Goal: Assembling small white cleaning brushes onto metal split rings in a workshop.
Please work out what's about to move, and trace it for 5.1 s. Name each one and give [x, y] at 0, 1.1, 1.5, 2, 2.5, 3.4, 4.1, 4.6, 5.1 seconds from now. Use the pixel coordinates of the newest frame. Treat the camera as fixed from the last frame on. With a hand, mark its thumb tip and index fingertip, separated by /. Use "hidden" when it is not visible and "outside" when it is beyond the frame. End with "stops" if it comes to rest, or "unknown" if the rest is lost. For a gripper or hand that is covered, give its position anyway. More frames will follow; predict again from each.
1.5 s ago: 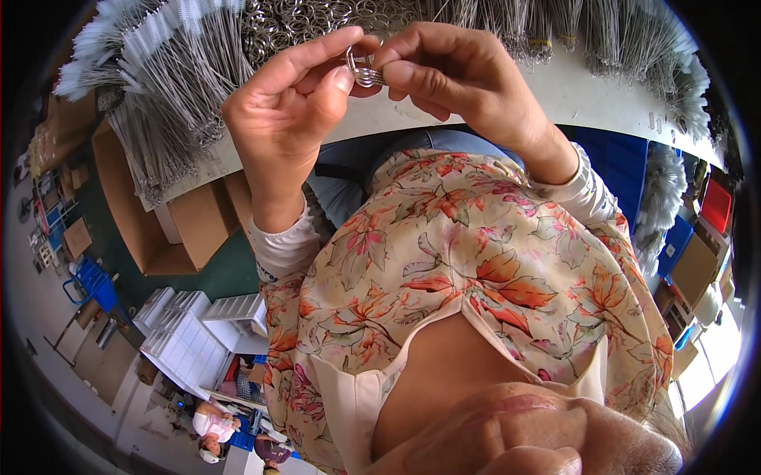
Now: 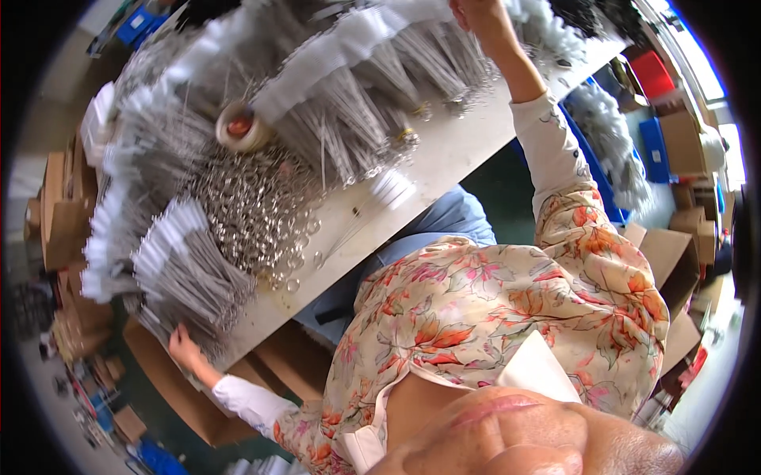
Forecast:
white brush set on a metal split ring: [378, 204] [378, 204] [378, 204] [378, 204] [378, 204] [359, 211] [321, 242] [327, 233] [322, 236]
bunch of white wire brushes: hidden [528, 26] [498, 4] [298, 253] [330, 215] [429, 181] [335, 239] [310, 236] [314, 240]
left hand: [180, 323]/[180, 324] [154, 326]/[158, 316] [196, 270]/[202, 254] [304, 183]/[293, 180] [276, 246]/[167, 222] [317, 259]/[314, 262] [306, 256]/[297, 236] [289, 253]/[275, 234] [286, 245]/[287, 234]
right hand: outside [516, 22]/[520, 27] outside [342, 129]/[328, 127] [326, 212]/[320, 215] [399, 208]/[391, 204] [327, 242]/[326, 244] [306, 237]/[302, 230] [315, 241]/[313, 240]

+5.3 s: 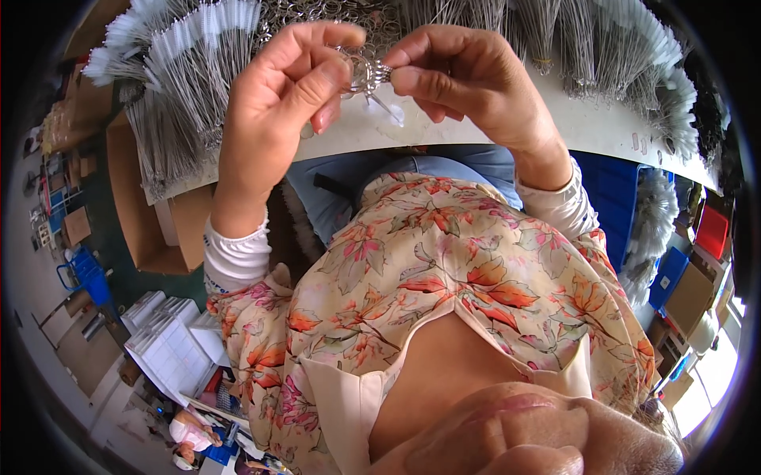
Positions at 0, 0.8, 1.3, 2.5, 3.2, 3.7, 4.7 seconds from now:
white brush set on a metal split ring: [373, 90] [313, 117] [252, 189] hidden hidden hidden hidden
bunch of white wire brushes: [388, 76] [295, 145] [236, 216] hidden hidden hidden hidden
left hand: [336, 56]/[357, 54] [223, 115]/[248, 107] [177, 180]/[196, 169] [201, 236]/[197, 233] outside unknown
right hand: [397, 82]/[388, 79] [293, 128]/[282, 121] [216, 172]/[210, 166] [318, 149]/[315, 150] outside outside outside

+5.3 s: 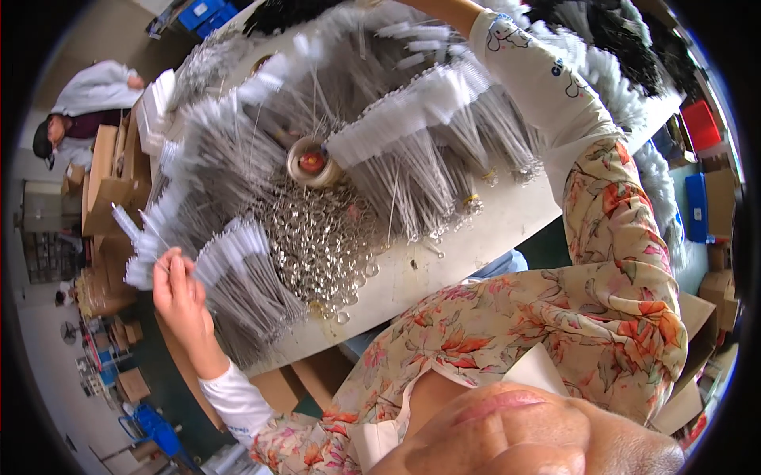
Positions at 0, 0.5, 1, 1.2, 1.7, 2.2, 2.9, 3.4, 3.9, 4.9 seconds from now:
white wire brush set: [138, 233] [177, 302] [197, 284] [219, 212] [381, 212] [453, 257] [469, 290] [483, 235] [391, 274] [422, 265]
metal split ring: hidden hidden hidden hidden hidden hidden hidden [367, 263] [359, 272] [359, 301]
left hand: [173, 257]/[180, 250] [198, 323]/[208, 307] [221, 309]/[234, 296] [284, 232]/[287, 204] [388, 241]/[377, 236] [432, 269]/[427, 257] [437, 304]/[429, 296] [364, 255]/[356, 254] [349, 278]/[349, 272] [361, 312]/[348, 296]
right hand: outside outside outside [377, 1]/[360, 34] [382, 293]/[359, 258] [433, 210]/[417, 216] [444, 296]/[448, 302] [440, 251]/[434, 248] [376, 290]/[370, 288] [387, 319]/[375, 321]

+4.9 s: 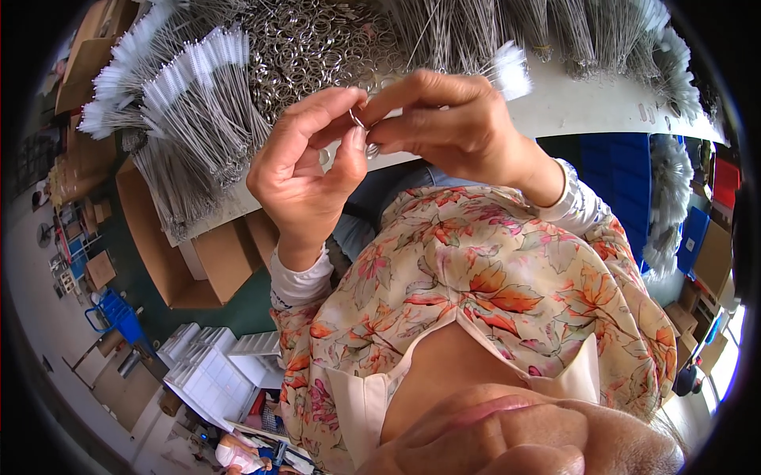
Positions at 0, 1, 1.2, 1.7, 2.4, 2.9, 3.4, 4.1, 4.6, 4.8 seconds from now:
white wire brush set: [458, 95] [372, 123] [359, 112] [443, 113] [463, 105] stops
metal split ring: [357, 120] [353, 113] [345, 108] [370, 141] stops
bunch of white wire brushes: hidden hidden hidden hidden outside outside outside [690, 67] [689, 64] hidden
left hand: [359, 126]/[347, 92] [341, 120]/[347, 90] [333, 110]/[338, 81] [179, 165]/[174, 175] [173, 172]/[176, 174] [188, 188]/[184, 177] [180, 143]/[178, 146] [152, 144]/[150, 127] [201, 110]/[225, 99] [220, 101]/[247, 87]
right hand: [395, 147]/[380, 138] [373, 133]/[373, 128] [363, 122]/[364, 119] [391, 106]/[388, 98] outside unknown

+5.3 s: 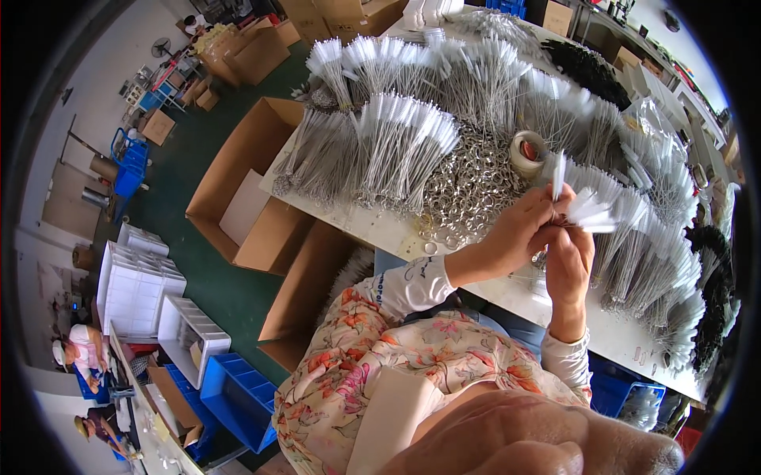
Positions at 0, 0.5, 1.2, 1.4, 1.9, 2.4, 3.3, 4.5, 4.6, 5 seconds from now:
white wire brush set: [533, 289] [533, 289] [533, 289] [511, 279] [467, 262] [473, 268] [485, 274] [435, 266] [405, 259] [338, 300]
metal split ring: hidden hidden hidden [465, 260] [481, 255] [485, 256] [501, 245] [432, 241] [396, 233] [367, 283]
bunch of white wire brushes: [575, 211] [560, 285] [603, 348] [577, 344] [512, 289] [494, 287] [501, 270] [441, 277] [406, 265] [337, 300]
left hand: [552, 229]/[565, 202] [548, 263]/[563, 227] [488, 276]/[485, 266] [465, 260]/[458, 256] [469, 250]/[482, 247] [474, 254]/[490, 245] [491, 244]/[507, 234] [421, 229]/[433, 231] [385, 220]/[395, 224] [365, 278]/[366, 279]
right hand: [577, 225]/[564, 198] [595, 243]/[587, 237] [564, 330]/[563, 328] [556, 320]/[553, 314] [482, 281]/[478, 275] [486, 277]/[477, 285] [503, 254]/[498, 255] [441, 264]/[440, 255] [442, 270]/[440, 258] [455, 291]/[451, 289]

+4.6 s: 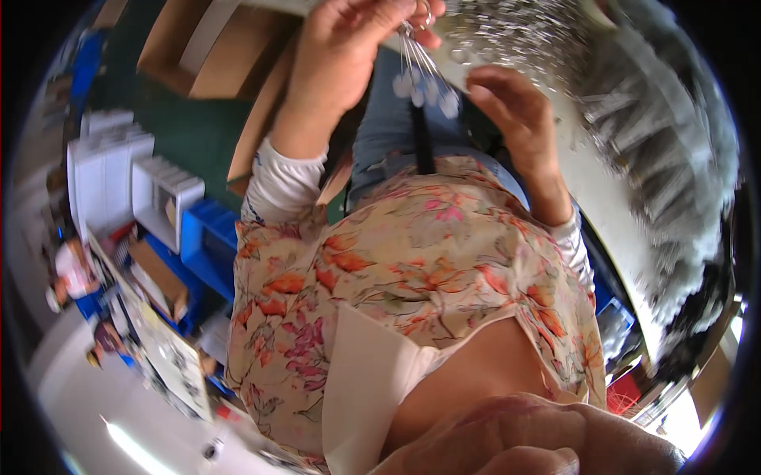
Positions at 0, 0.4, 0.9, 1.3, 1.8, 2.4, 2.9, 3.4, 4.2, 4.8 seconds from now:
white wire brush set: [419, 65] [310, 123] [318, 161] hidden hidden hidden hidden hidden hidden hidden
metal split ring: [419, 14] [352, 100] hidden hidden hidden hidden hidden hidden hidden hidden
bunch of white wire brushes: [426, 71] [311, 123] [318, 161] hidden hidden hidden hidden hidden hidden hidden
left hand: outside/[413, 6] [349, 94]/[350, 96] [341, 160]/[340, 159] outside unknown
right hand: [476, 92]/[473, 75] [477, 126]/[471, 121] [473, 129]/[467, 126] [539, 104]/[529, 96] unknown

